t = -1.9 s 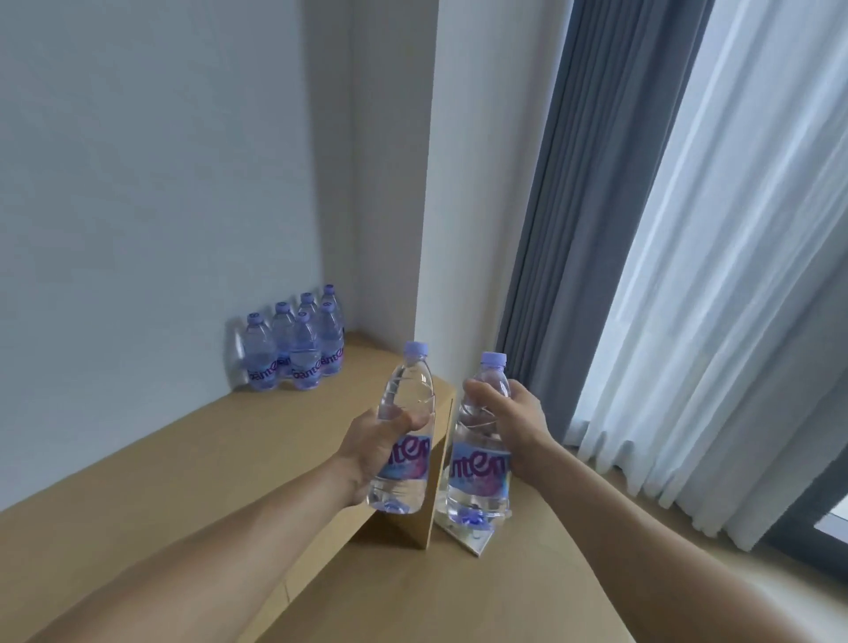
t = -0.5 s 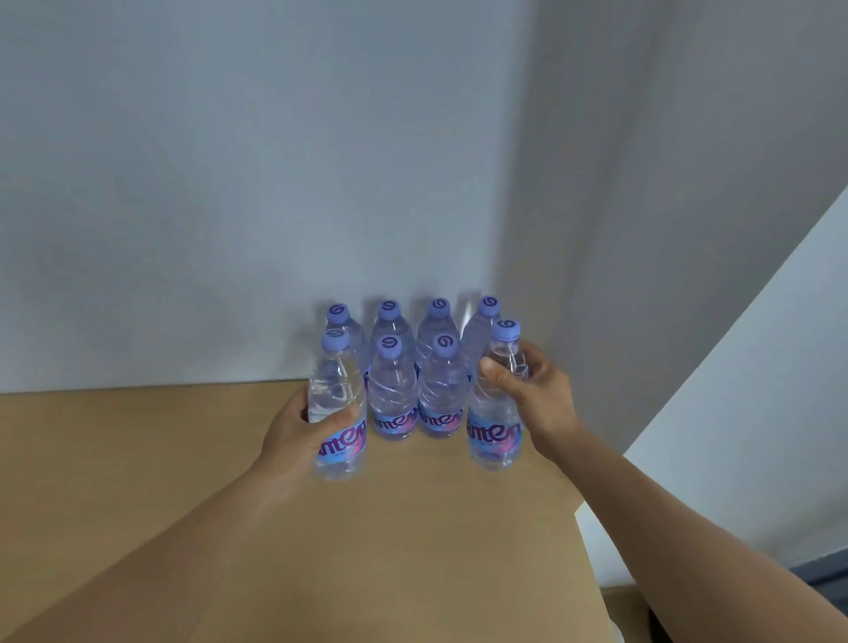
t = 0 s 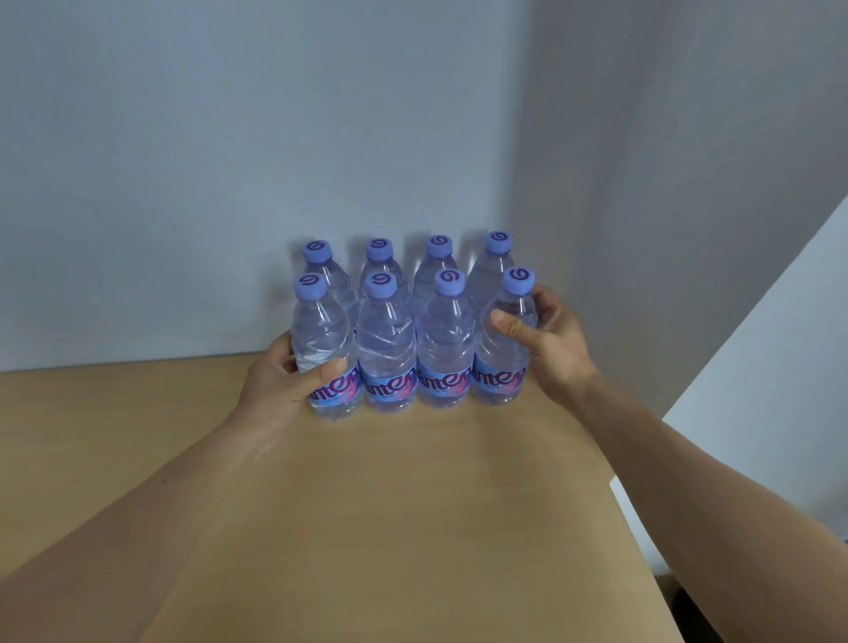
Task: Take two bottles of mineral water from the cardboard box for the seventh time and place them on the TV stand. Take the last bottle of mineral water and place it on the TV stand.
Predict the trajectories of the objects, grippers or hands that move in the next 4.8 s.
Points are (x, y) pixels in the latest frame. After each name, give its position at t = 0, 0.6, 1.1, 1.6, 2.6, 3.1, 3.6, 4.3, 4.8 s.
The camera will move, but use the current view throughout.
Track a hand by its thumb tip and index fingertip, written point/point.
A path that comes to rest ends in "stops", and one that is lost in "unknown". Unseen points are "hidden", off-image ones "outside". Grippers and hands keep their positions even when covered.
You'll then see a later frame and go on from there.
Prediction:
clear water bottle with purple cap: (325, 347) (326, 348) (324, 351) (294, 344) hidden hidden hidden hidden hidden
clear water bottle with purple cap: (505, 338) (504, 336) (504, 335) (510, 293) hidden hidden hidden hidden hidden
left hand: (347, 369)/(330, 339) (344, 382)/(319, 350) (354, 387)/(321, 356) (292, 356)/(235, 283) unknown
right hand: (494, 321)/(501, 301) (485, 342)/(511, 309) (484, 347)/(511, 308) (373, 327)/(417, 242) unknown

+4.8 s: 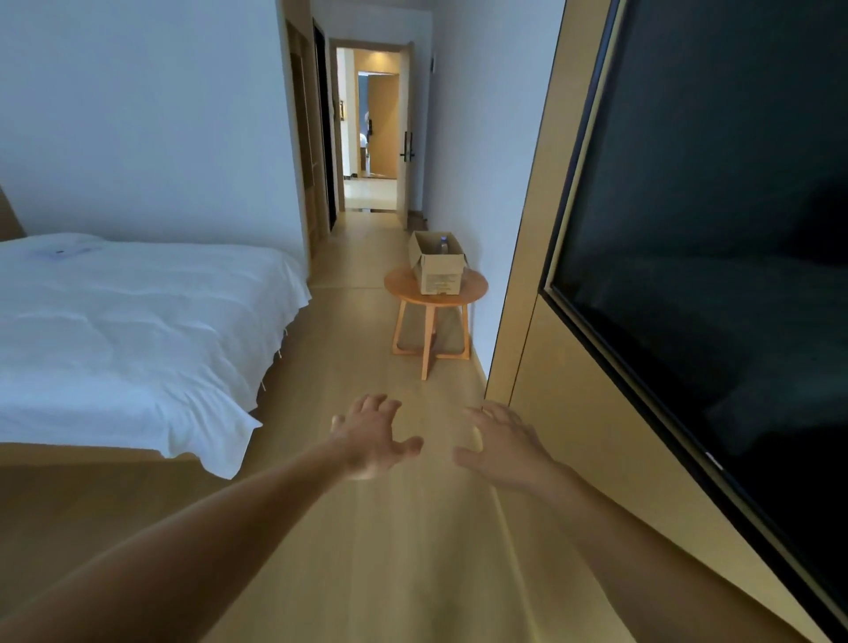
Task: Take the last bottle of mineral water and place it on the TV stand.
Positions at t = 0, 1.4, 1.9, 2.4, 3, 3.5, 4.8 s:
clear water bottle with purple cap: (443, 248) (443, 248) (443, 248) (443, 248) (443, 248) (437, 251) (456, 197)
left hand: (422, 439)/(397, 395) (417, 248)/(406, 240) (405, 225)/(397, 221) (416, 222)/(411, 218) (428, 227)/(424, 224) (426, 234)/(423, 231) (454, 196)/(458, 200)
right hand: (452, 450)/(467, 405) (430, 248)/(438, 241) (409, 222)/(419, 224) (424, 223)/(434, 220) (435, 237)/(446, 234) (431, 249)/(438, 245) (458, 175)/(460, 185)

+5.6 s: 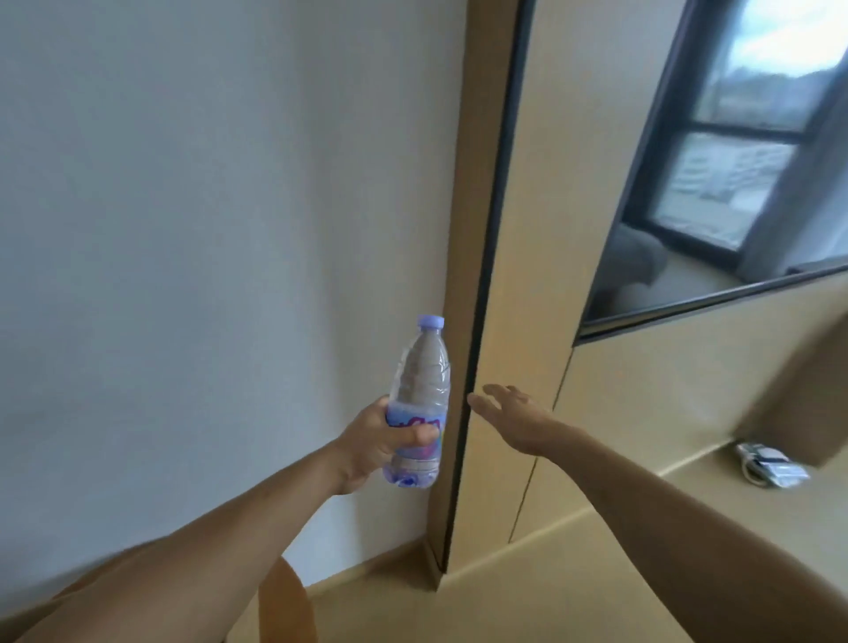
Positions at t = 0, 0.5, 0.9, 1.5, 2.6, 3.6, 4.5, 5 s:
clear water bottle with purple cap: (419, 403) (759, 412) outside outside outside outside outside outside
left hand: (439, 433)/(438, 421) (832, 459)/(795, 447) outside outside outside outside outside outside
right hand: (469, 395)/(481, 388) outside outside outside outside outside outside outside

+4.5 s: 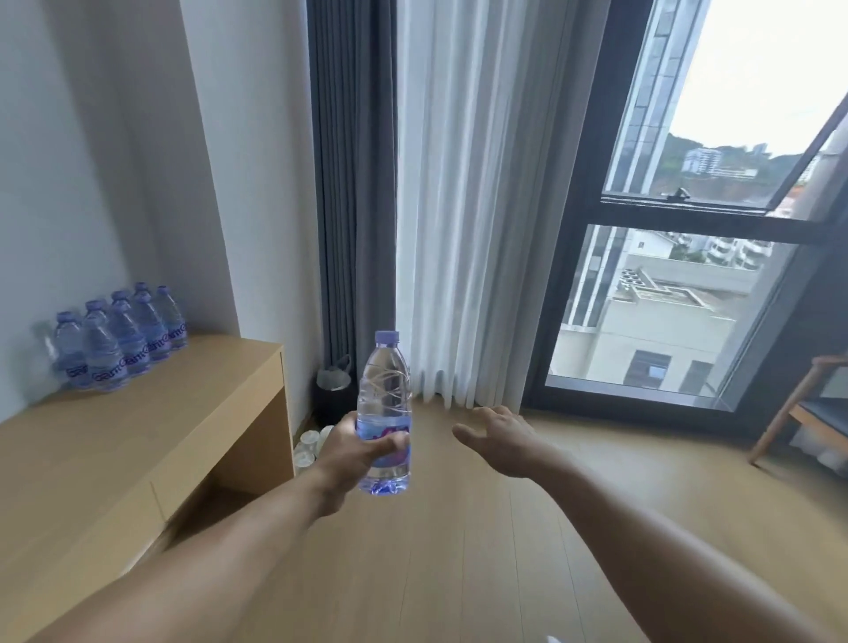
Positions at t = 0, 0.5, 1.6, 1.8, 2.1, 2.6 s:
clear water bottle with purple cap: (384, 415) (353, 333) (231, 302) (218, 306) (190, 310) (171, 331)
left hand: (408, 439)/(391, 423) (374, 343)/(362, 340) (250, 301)/(235, 311) (236, 309)/(228, 316) (208, 325)/(202, 331) (188, 343)/(184, 348)
right hand: (453, 426)/(474, 406) (399, 334)/(413, 339) (221, 267)/(224, 284) (199, 277)/(208, 293) (176, 292)/(194, 291) (159, 317)/(179, 313)

